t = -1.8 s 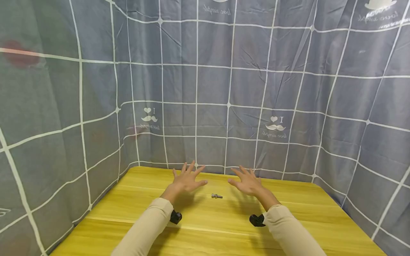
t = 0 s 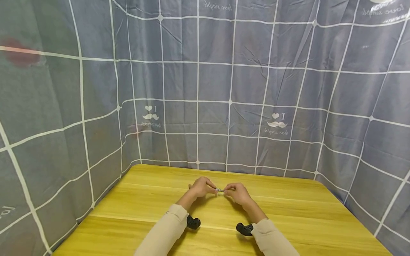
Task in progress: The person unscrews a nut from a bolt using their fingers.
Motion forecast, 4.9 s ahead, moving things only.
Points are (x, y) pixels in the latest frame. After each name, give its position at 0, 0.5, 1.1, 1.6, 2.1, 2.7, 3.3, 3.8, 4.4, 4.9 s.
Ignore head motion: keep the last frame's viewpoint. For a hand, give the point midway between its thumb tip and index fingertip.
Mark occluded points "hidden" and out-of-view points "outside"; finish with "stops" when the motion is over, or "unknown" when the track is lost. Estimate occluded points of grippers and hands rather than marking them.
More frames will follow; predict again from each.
silver metal bolt: (220, 191) (222, 178) (223, 167) stops
small silver hex nut: (218, 191) (221, 178) (222, 167) stops
left hand: (215, 191) (217, 178) (218, 168) stops
right hand: (222, 192) (224, 180) (225, 168) (222, 168) stops

